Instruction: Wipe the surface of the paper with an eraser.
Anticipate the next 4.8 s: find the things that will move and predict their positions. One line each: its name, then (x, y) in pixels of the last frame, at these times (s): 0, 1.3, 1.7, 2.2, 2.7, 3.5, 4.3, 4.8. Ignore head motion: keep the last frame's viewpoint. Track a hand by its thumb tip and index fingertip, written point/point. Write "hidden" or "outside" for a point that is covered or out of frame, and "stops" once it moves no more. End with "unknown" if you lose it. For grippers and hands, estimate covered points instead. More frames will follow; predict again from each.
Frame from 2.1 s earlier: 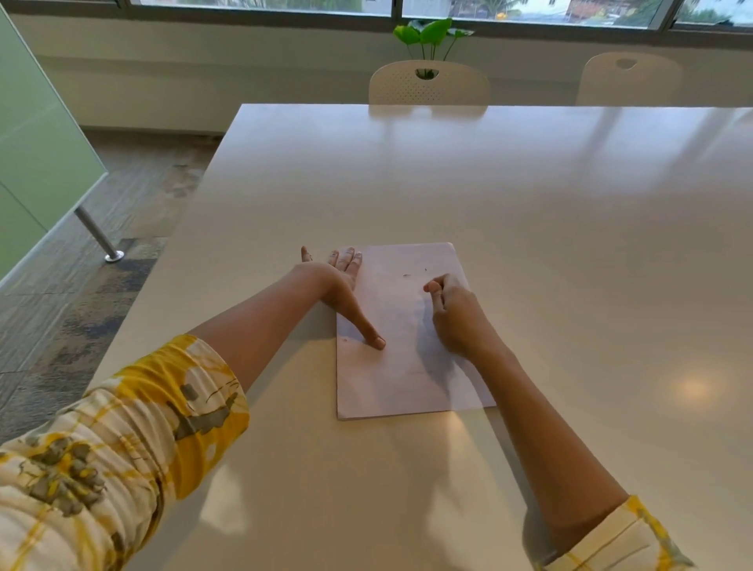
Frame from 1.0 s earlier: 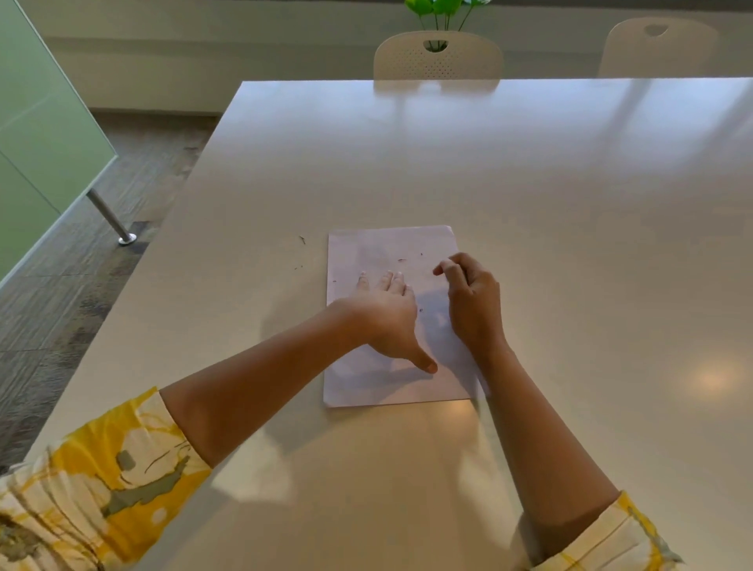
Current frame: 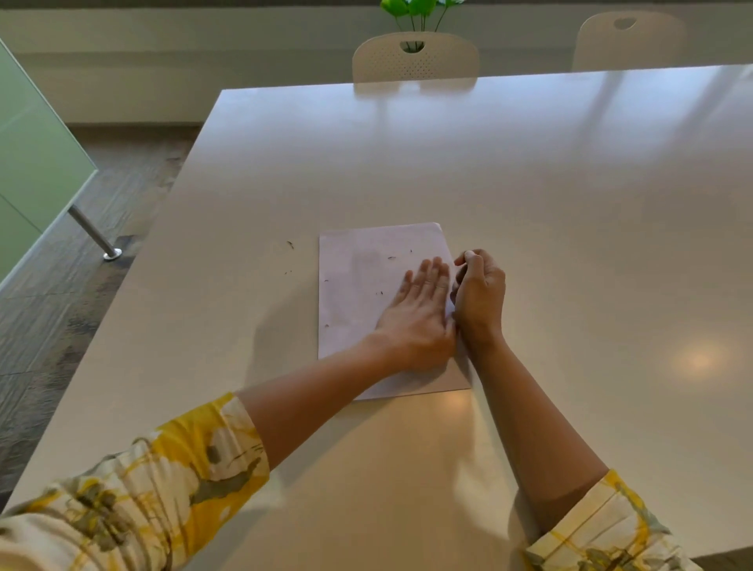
small white eraser: (468, 254) (464, 254) (457, 254) (449, 257) (444, 260) stops
left hand: (452, 312)/(439, 263) (436, 270)/(410, 236) (363, 249)/(313, 220) (434, 287)/(421, 252) (363, 257)/(327, 228) (333, 235)/(341, 221) (360, 278)/(332, 241) (324, 248)/(314, 205)
right hand: (470, 259)/(453, 273) (466, 258)/(451, 276) (459, 262)/(447, 279) (451, 261)/(437, 279) (445, 265)/(436, 286) (442, 264)/(434, 285) stops

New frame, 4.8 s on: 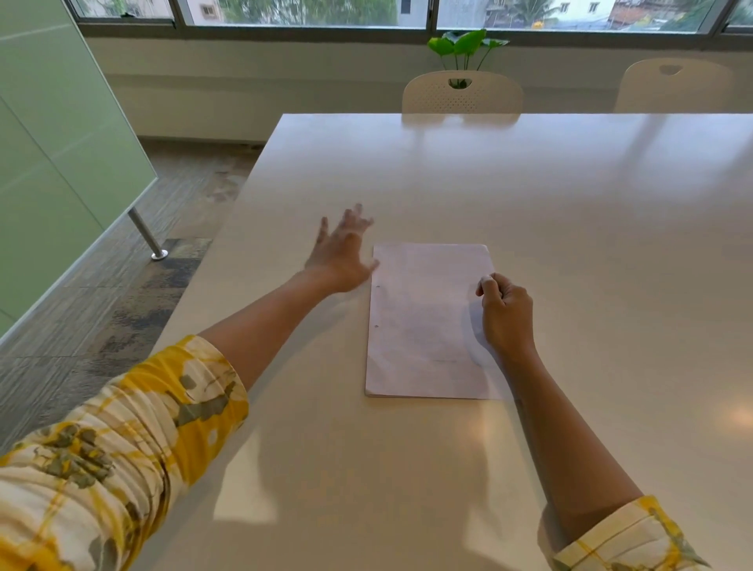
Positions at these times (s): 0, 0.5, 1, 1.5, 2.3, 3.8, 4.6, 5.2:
small white eraser: (486, 279) (487, 279) (518, 274) (489, 278) (457, 292) (438, 301) (453, 301) (459, 302)
left hand: (377, 259)/(371, 220) (428, 308)/(404, 268) (492, 324)/(497, 290) (418, 274)/(401, 244) (396, 352)/(381, 264) (400, 348)/(380, 265) stops
right hand: (486, 286)/(480, 306) (487, 286)/(480, 306) (512, 278)/(491, 292) (490, 284)/(481, 301) (457, 292)/(460, 291) (436, 301)/(434, 305) (448, 301)/(448, 305) (454, 304)/(455, 309)

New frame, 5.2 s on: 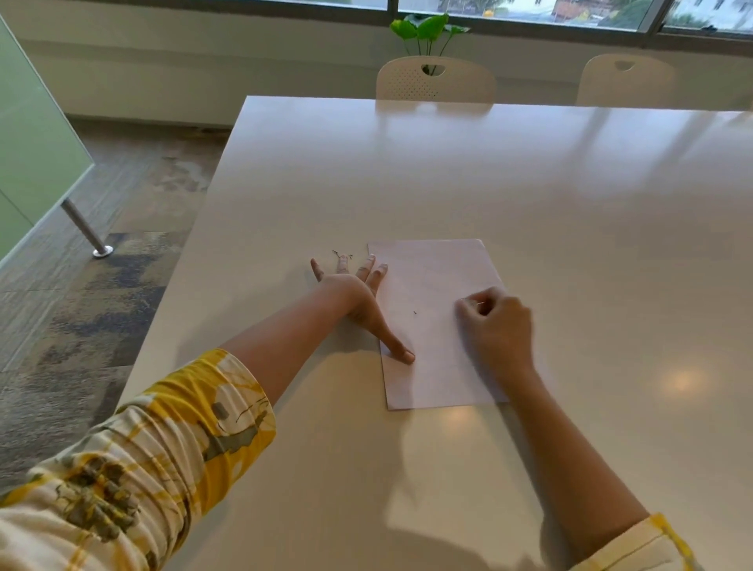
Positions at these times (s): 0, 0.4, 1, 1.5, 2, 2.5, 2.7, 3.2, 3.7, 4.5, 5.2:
small white eraser: (468, 303) (458, 300) (456, 290) (410, 303) (422, 293) (474, 285) (391, 301) (416, 286) (450, 274) (497, 281) (431, 313)
right hand: (464, 305)/(464, 310) (457, 301)/(457, 305) (454, 291)/(451, 296) (410, 308)/(411, 313) (420, 295)/(421, 301) (472, 286)/(469, 293) (396, 298)/(398, 303) (414, 282)/(416, 286) (442, 274)/(442, 276) (497, 281)/(496, 285) (428, 314)/(430, 318)

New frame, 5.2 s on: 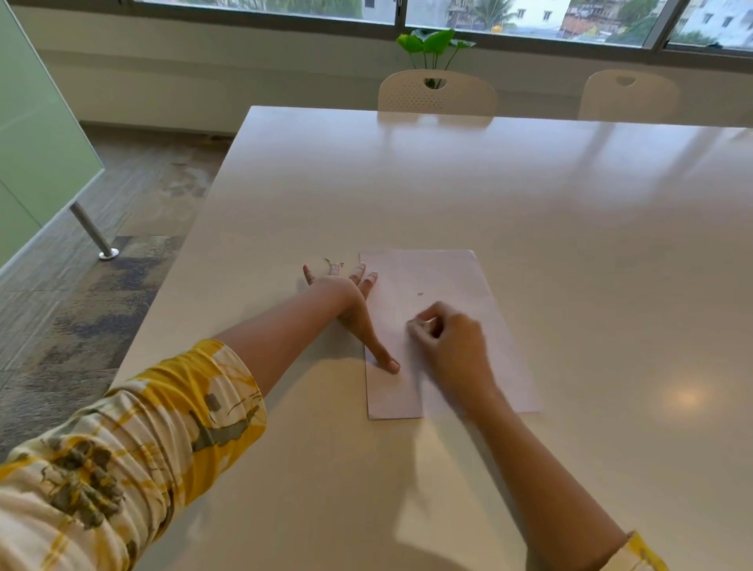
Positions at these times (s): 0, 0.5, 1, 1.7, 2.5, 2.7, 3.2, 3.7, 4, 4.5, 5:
small white eraser: (418, 323) (449, 304) (452, 288) (423, 274) (468, 322) (464, 323) (430, 353) (479, 349) (427, 354) (466, 349) (494, 340)
left hand: (400, 363)/(369, 269) (400, 363)/(370, 268) (400, 362)/(369, 268) (398, 362)/(370, 268) (396, 395)/(391, 299) (397, 413)/(390, 306) (409, 418)/(389, 308) (413, 408)/(389, 302) stops
right hand: (415, 323)/(416, 328) (455, 304)/(454, 308) (455, 286)/(453, 290) (427, 273)/(426, 276) (464, 323)/(466, 326) (464, 322)/(463, 324) (425, 347)/(429, 348) (475, 347)/(476, 352) (423, 351)/(425, 355) (475, 347)/(477, 352) (496, 339)/(495, 344)

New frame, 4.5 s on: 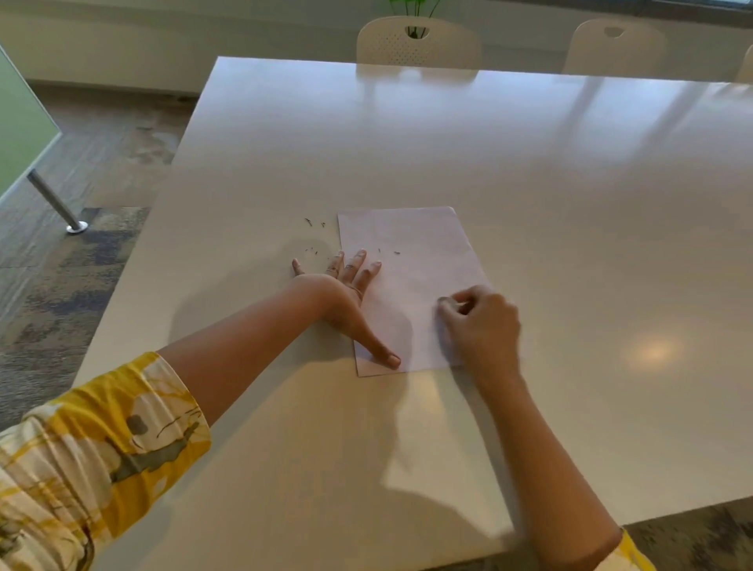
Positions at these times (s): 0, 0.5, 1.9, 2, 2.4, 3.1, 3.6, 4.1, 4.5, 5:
small white eraser: (448, 303) (475, 293) (450, 293) (390, 304) (433, 289) (469, 281) (476, 278) (457, 274) (476, 269) (478, 267)
right hand: (457, 301)/(459, 306) (478, 293)/(477, 298) (450, 291)/(449, 297) (391, 305)/(391, 309) (418, 292)/(418, 296) (468, 281)/(467, 288) (471, 279)/(467, 285) (458, 277)/(455, 285) (482, 270)/(480, 274) (465, 269)/(464, 274)

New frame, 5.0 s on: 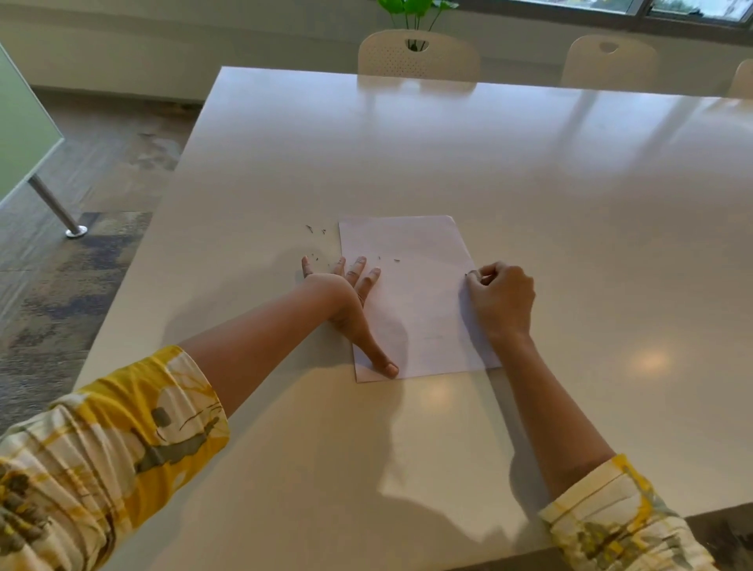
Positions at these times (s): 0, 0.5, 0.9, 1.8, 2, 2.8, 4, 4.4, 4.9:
small white eraser: (475, 274) (467, 274) (471, 275) (450, 295) (413, 307) (371, 310) (445, 271) (447, 265) (411, 273)
right hand: (463, 276)/(462, 281) (466, 272)/(466, 279) (469, 277)/(465, 280) (431, 298)/(429, 303) (424, 305)/(426, 312) (381, 307)/(380, 313) (428, 273)/(427, 277) (435, 269)/(434, 272) (408, 271)/(409, 274)

